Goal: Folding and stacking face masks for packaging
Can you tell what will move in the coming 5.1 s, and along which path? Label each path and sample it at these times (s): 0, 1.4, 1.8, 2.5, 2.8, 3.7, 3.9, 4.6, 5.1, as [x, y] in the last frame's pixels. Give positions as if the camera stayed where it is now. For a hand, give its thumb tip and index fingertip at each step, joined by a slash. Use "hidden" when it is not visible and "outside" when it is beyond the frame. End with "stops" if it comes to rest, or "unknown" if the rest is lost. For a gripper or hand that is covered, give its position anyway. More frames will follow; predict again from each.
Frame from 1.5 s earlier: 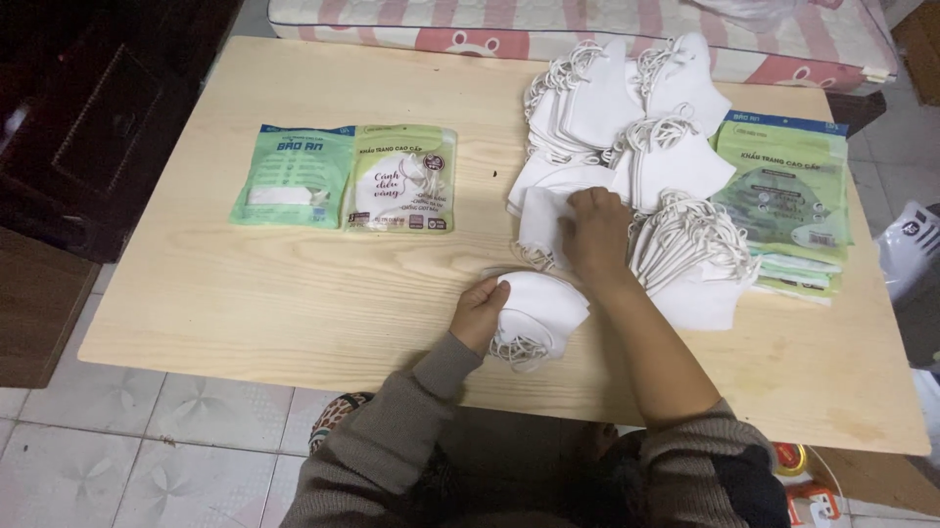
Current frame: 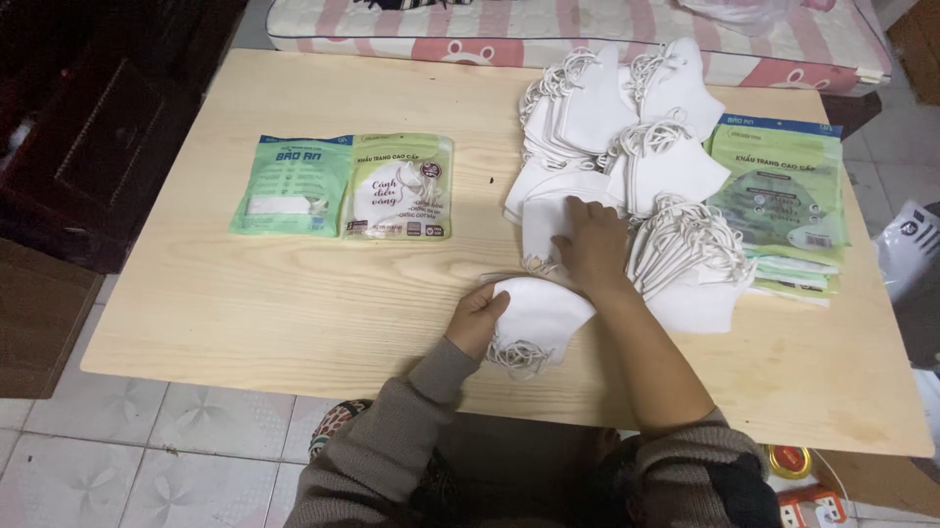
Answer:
white face mask: [552, 230] [546, 310] hidden hidden hidden hidden hidden hidden hidden
white face mask: hidden [558, 222] [558, 225] [563, 232] [551, 308] [549, 318] [548, 317] hidden hidden
white face mask: hidden hidden hidden hidden [561, 222] [561, 222] [554, 226] [560, 306] [539, 314]
left hand: [502, 294]/[511, 288] [507, 293]/[515, 287] [509, 295]/[508, 271] [514, 295]/[525, 284] [500, 273]/[526, 286] [507, 293]/[516, 295] [509, 293]/[517, 295] [502, 282]/[518, 295] [512, 285]/[523, 292]
right hand: [560, 239]/[571, 199] [570, 228]/[580, 192] [572, 235]/[584, 202] [598, 207]/[599, 205] [562, 282]/[560, 276] [563, 231]/[572, 194] [563, 230]/[574, 195] [556, 278]/[555, 273] [538, 290]/[541, 288]

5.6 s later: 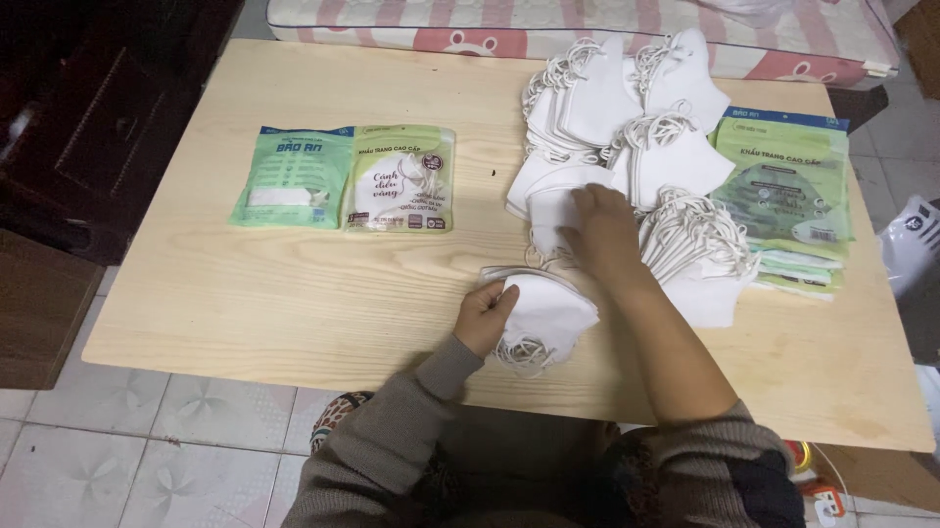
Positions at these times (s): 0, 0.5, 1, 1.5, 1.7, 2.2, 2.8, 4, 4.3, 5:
white face mask: [558, 220] [557, 224] [557, 305] [546, 312] [548, 313] [548, 314] [550, 309] hidden hidden hidden
white face mask: hidden hidden [570, 220] [570, 220] [570, 220] [570, 220] [559, 227] [552, 301] stops
left hand: [505, 287]/[513, 288] [507, 288]/[514, 287] [503, 279]/[515, 288] [504, 285]/[513, 288] [504, 286]/[512, 288] [504, 288]/[513, 289] [514, 288]/[509, 255] [513, 288]/[510, 272] [517, 291]/[522, 263] [518, 292]/[525, 279]
right hand: [566, 229]/[573, 193] [575, 221]/[579, 215] [564, 280]/[563, 275] [555, 289]/[555, 284] [568, 258]/[570, 253] [572, 230]/[581, 197] [573, 232]/[580, 208] [569, 231]/[574, 211] [573, 233]/[585, 195] [573, 233]/[582, 210]

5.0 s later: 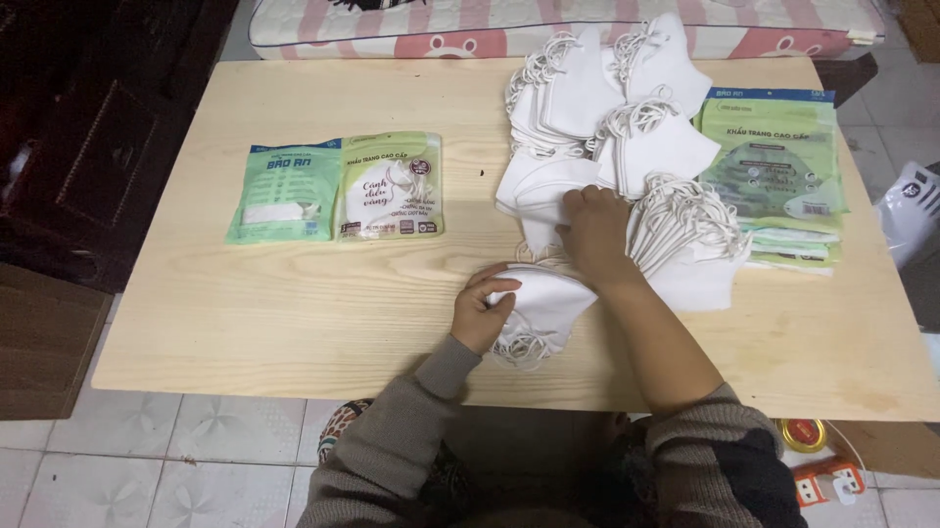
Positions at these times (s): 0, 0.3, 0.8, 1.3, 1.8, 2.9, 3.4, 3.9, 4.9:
white face mask: [546, 219] [551, 217] [545, 306] [541, 295] [536, 305] [546, 301] hidden hidden hidden
white face mask: hidden hidden [558, 215] [558, 215] [558, 215] [544, 221] [544, 305] stops
left hand: [513, 296]/[518, 282] [512, 296]/[519, 284] [491, 270]/[514, 275] [499, 272]/[508, 272] [494, 274]/[505, 274] [506, 280]/[509, 277] [495, 275]/[507, 279] [506, 278]/[510, 277] [505, 278]/[509, 275]
right hand: [565, 231]/[572, 207] [561, 224]/[566, 207] [554, 273]/[541, 271] [552, 266]/[552, 256] [542, 276]/[540, 270] [560, 215]/[562, 207] [549, 273]/[544, 262] [557, 228]/[552, 221] [579, 181]/[578, 174]

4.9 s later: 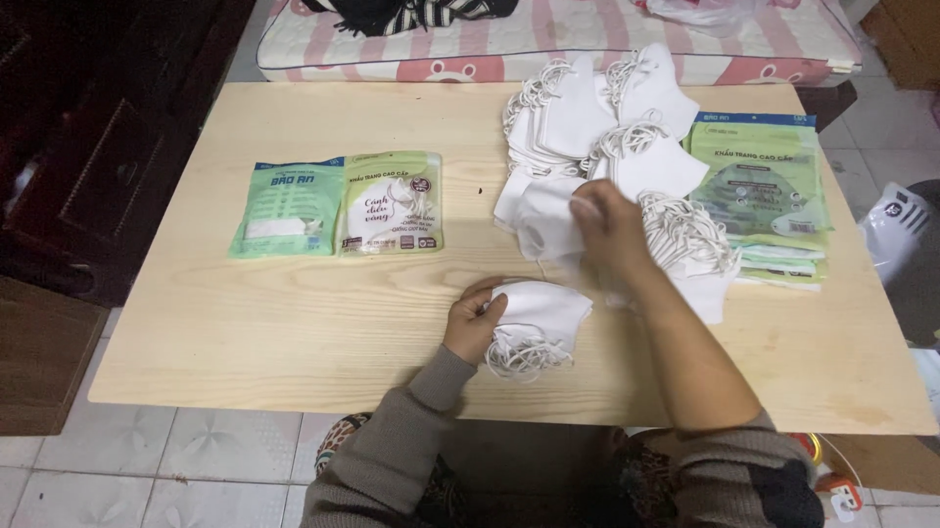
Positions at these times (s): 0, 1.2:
white face mask: [552, 220] [547, 313]
right hand: [574, 202]/[574, 195] [556, 231]/[556, 216]

